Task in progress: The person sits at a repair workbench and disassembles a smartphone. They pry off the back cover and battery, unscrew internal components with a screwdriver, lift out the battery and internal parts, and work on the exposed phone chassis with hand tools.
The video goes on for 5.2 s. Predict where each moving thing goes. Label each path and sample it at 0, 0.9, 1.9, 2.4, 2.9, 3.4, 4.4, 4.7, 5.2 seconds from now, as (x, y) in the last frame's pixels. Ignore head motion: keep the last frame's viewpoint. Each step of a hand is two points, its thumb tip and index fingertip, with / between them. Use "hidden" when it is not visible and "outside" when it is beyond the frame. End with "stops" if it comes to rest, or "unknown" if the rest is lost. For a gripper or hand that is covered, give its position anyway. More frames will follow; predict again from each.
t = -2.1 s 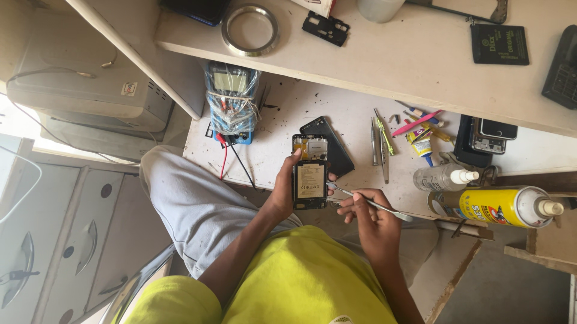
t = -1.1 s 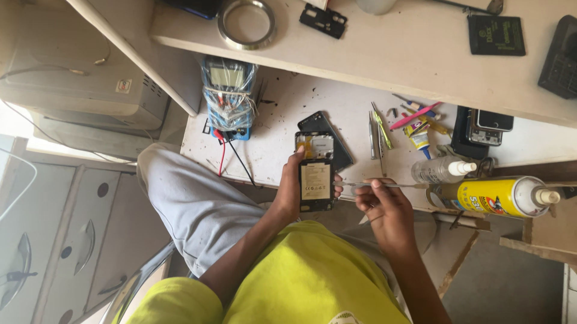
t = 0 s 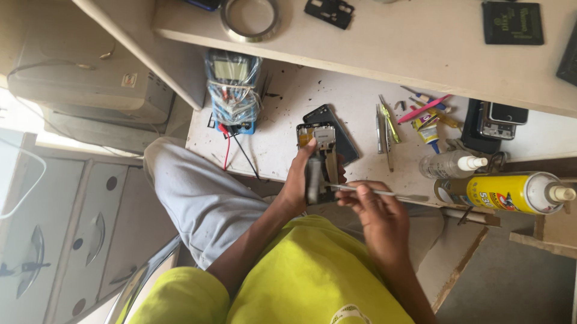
opened smartphone chassis: (318, 162) (319, 157) (301, 157) (312, 161) (314, 161) (313, 160) (304, 156) (296, 155) (296, 151)
flat phone battery: (314, 178) (304, 174) (375, 168) stops
double-ended metal pry tool: (377, 192) (301, 172) (366, 178) (388, 179) (380, 174) (377, 178) (395, 165) (398, 159) (399, 153)
left hand: (312, 142)/(339, 158) (303, 141)/(338, 153) (281, 135)/(319, 145) (298, 143)/(331, 154) (317, 158)/(328, 155) (314, 150)/(326, 151) (295, 143)/(322, 149) (290, 142)/(310, 146) (290, 138)/(311, 140)
right hand: (366, 189)/(355, 184) (292, 199)/(310, 171) (367, 189)/(370, 181) (387, 176)/(377, 176) (375, 173)/(371, 169) (372, 177)/(369, 173) (385, 174)/(383, 178) (392, 159)/(400, 161) (328, 165)/(340, 137)

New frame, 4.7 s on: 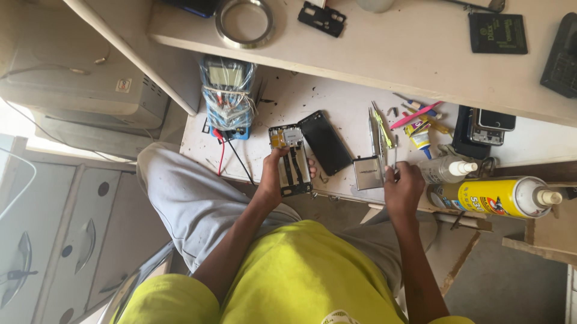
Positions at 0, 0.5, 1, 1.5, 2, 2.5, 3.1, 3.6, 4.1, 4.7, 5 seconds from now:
opened smartphone chassis: (290, 160) (290, 156) (290, 156) (290, 155) (303, 162) (307, 144) (313, 140) stops
black phone cover panel: (325, 142) (323, 142) (330, 107) stops
silver precision screwdriver: (380, 144) (380, 144) (380, 144) (380, 144) (384, 134) (361, 172) (348, 177) (333, 168) (326, 164) (319, 160) (319, 156)
left hand: (284, 148)/(305, 152) (285, 144)/(305, 146) (285, 144)/(305, 147) (292, 157)/(306, 154) (302, 160)/(318, 155) (313, 144)/(301, 134) (307, 156)/(302, 125) (301, 189)/(307, 168) (310, 195)/(315, 165) stops
right hand: (385, 165)/(393, 166) (323, 170)/(334, 143) (335, 129)/(344, 106) (378, 161)/(383, 159) (373, 127)/(380, 125) (366, 176)/(365, 168) (357, 180)/(360, 177) (343, 172)/(345, 166) (338, 167)/(339, 160) (325, 163)/(328, 160) (323, 156)/(333, 156)

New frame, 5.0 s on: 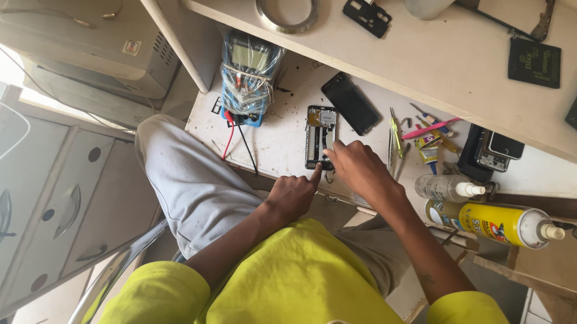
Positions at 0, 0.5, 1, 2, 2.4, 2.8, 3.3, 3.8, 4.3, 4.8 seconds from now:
left hand: (305, 193)/(317, 162) (304, 191)/(315, 162) (305, 192)/(315, 161) (306, 191)/(316, 161) (301, 188)/(318, 164) (297, 201)/(315, 172) (299, 189)/(317, 161) (303, 177)/(322, 148) (313, 189)/(323, 157) (320, 193)/(324, 161)
right hand: (329, 155)/(338, 157) (328, 152)/(331, 147) (330, 156)/(330, 146) (327, 150)/(334, 150) (326, 156)/(329, 154) (322, 166)/(326, 161) (329, 150)/(333, 147) (339, 133)/(341, 134) (338, 141)/(343, 142) (342, 143)/(347, 143)

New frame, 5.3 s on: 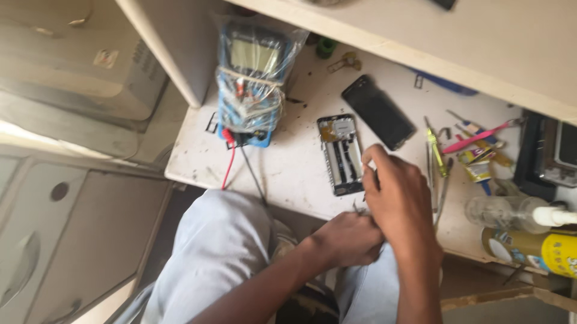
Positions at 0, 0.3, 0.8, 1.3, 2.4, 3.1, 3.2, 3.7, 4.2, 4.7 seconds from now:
silver precision screwdriver: hidden hidden (369, 179) (377, 176) (384, 178) (410, 159) (414, 151) (404, 146) (401, 145) (393, 144)
left hand: (369, 248)/(363, 246) (365, 244)/(362, 240) (367, 248)/(370, 250) (343, 214)/(321, 226) (338, 183)/(319, 187) (334, 169)/(323, 174) (338, 158)/(328, 162) (335, 153)/(325, 151) (334, 153)/(324, 152) (338, 147)/(332, 145)
right hand: (364, 168)/(369, 160) (361, 166)/(370, 160) (371, 170)/(379, 169) (372, 175)/(378, 165) (382, 176)/(386, 174) (412, 158)/(412, 156) (419, 151)/(419, 150) (410, 146)/(406, 145) (406, 149)/(404, 145) (400, 163)/(393, 142)

